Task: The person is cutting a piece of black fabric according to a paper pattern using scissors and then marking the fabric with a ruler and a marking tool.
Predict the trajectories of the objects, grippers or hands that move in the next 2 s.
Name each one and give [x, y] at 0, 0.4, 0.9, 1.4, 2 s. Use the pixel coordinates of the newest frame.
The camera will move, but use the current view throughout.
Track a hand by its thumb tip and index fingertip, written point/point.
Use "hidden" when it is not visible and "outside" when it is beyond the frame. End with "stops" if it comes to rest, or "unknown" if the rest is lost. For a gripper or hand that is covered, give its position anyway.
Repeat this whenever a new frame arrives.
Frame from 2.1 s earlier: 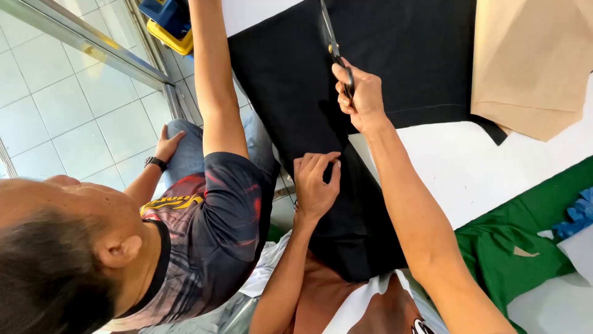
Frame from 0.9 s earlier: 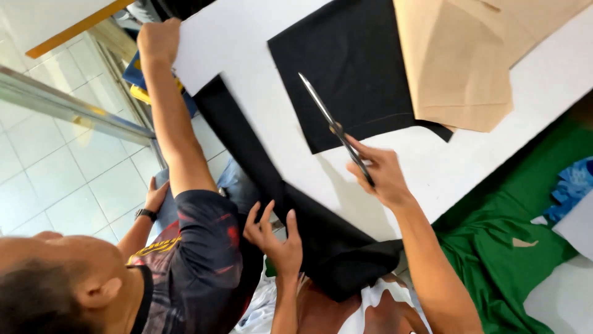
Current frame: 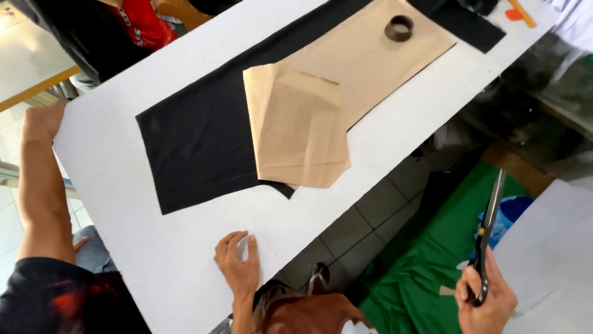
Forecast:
black-handled tailor scissors: [484, 234] [486, 240] [460, 193] [455, 138] [458, 82]
left hand: [252, 238]/[248, 233] [250, 236]/[246, 232] [356, 155]/[337, 136] [359, 153]/[341, 135] [356, 149]/[339, 141]
right hand: [467, 266]/[484, 244] [474, 279]/[488, 252] [447, 227]/[468, 205] [449, 167]/[461, 148] [469, 111]/[465, 88]

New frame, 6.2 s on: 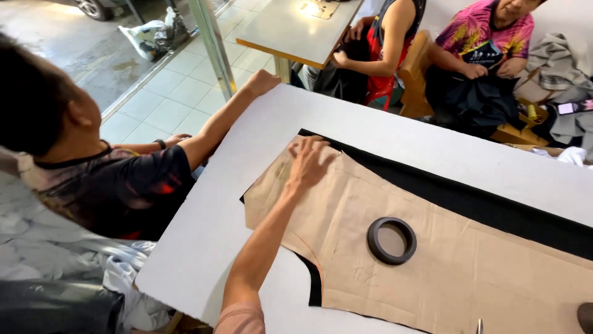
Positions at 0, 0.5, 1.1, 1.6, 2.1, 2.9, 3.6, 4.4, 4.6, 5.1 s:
brown paper trouser pattern: [431, 255] [457, 293] stops
left hand: [335, 158]/[327, 146] outside/[411, 324] outside outside/[537, 323] [550, 294]/[540, 281] [558, 295]/[547, 279] outside outside outside outside

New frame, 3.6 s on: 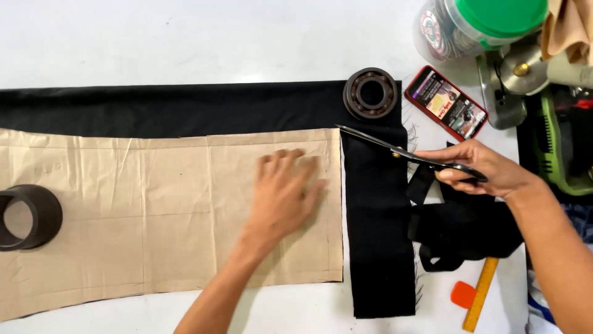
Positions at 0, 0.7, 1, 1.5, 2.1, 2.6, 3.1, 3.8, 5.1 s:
black-handled tailor scissors: [402, 153] [406, 133] [404, 130] [403, 129] [392, 127] [384, 130] [376, 127] [368, 129] [343, 128]
left hand: [320, 181]/[313, 160] [351, 169]/[332, 137] [350, 169]/[332, 138] [348, 169]/[331, 138] [348, 171]/[331, 138] [349, 169]/[330, 138] [279, 160]/[270, 146] [263, 164]/[262, 148] [261, 165]/[258, 149]
right hand: [442, 178]/[416, 153] [452, 150]/[421, 129] [452, 146]/[419, 127] [452, 145]/[418, 124] [440, 143]/[405, 120] [428, 145]/[397, 122] [420, 144]/[388, 122] [411, 145]/[382, 123] [384, 144]/[355, 120]

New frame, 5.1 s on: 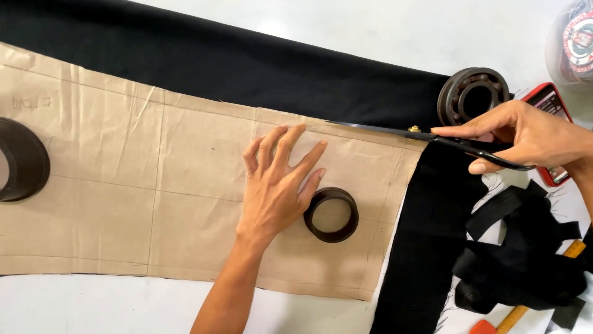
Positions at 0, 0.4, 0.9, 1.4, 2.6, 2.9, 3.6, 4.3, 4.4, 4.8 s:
black-handled tailor scissors: [419, 135] [413, 136] [398, 137] [383, 133] [345, 125] [340, 124] [313, 120] [296, 116] stops
left hand: [319, 165]/[323, 146] [318, 165]/[321, 146] [317, 166]/[319, 150] [313, 166]/[316, 152] [309, 166]/[311, 152] [307, 165]/[309, 153] [308, 167]/[306, 154] [224, 145]/[216, 130] [199, 139]/[186, 122] [187, 142]/[170, 122]
right hand: [469, 172]/[437, 131] [461, 177]/[429, 134] [444, 177]/[414, 135] [427, 174]/[398, 132] [388, 166]/[363, 125] [382, 164]/[357, 123] [353, 159]/[330, 117] [335, 156]/[313, 113] [335, 158]/[313, 114] [331, 159]/[310, 113]

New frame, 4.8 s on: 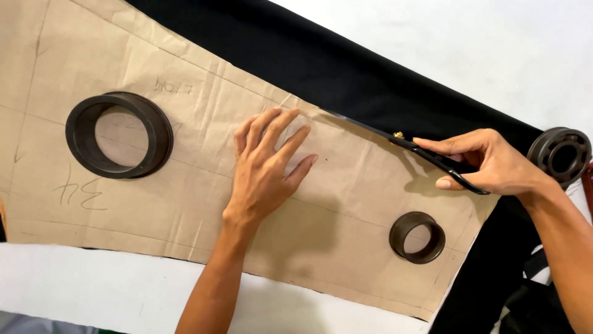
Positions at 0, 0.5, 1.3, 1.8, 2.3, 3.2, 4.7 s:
black-handled tailor scissors: [400, 141] [396, 140] [370, 132] [364, 131] [352, 126] [336, 119] [300, 102]
left hand: [315, 150]/[309, 130] [315, 152]/[307, 130] [313, 154]/[304, 130] [310, 151]/[303, 130] [307, 150]/[302, 129] [263, 116]/[238, 82] [254, 115]/[234, 82]
right hand: [437, 186]/[417, 140] [430, 184]/[412, 140] [403, 176]/[386, 131] [397, 178]/[381, 133] [381, 171]/[367, 127] [365, 164]/[352, 119] [326, 151]/[316, 106]

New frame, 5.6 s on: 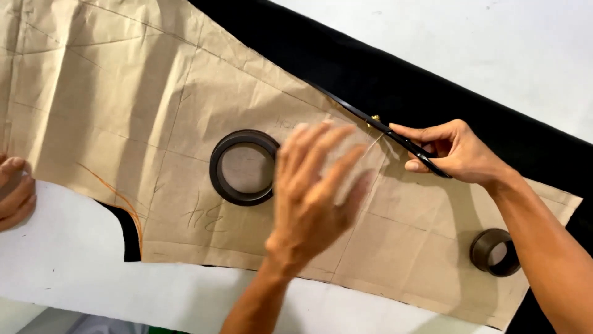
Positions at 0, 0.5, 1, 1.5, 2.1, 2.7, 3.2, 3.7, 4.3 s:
black-handled tailor scissors: [377, 124] [369, 120] [365, 119] [352, 112] [351, 113] [340, 104] [330, 99] [323, 96] [311, 88]
left hand: [368, 163]/[360, 140] [279, 106]/[262, 83] [278, 104]/[259, 77] [279, 105]/[259, 77] [271, 99]/[253, 71] [249, 83]/[209, 30] [249, 86]/[207, 30] [249, 84]/[204, 28] [249, 84]/[202, 27]
right hand: [405, 167]/[391, 129] [396, 163]/[383, 124] [392, 164]/[378, 122] [379, 156]/[367, 117] [379, 149]/[366, 110] [367, 148]/[356, 110] [357, 145]/[346, 106] [350, 138]/[341, 101] [334, 134]/[328, 93]

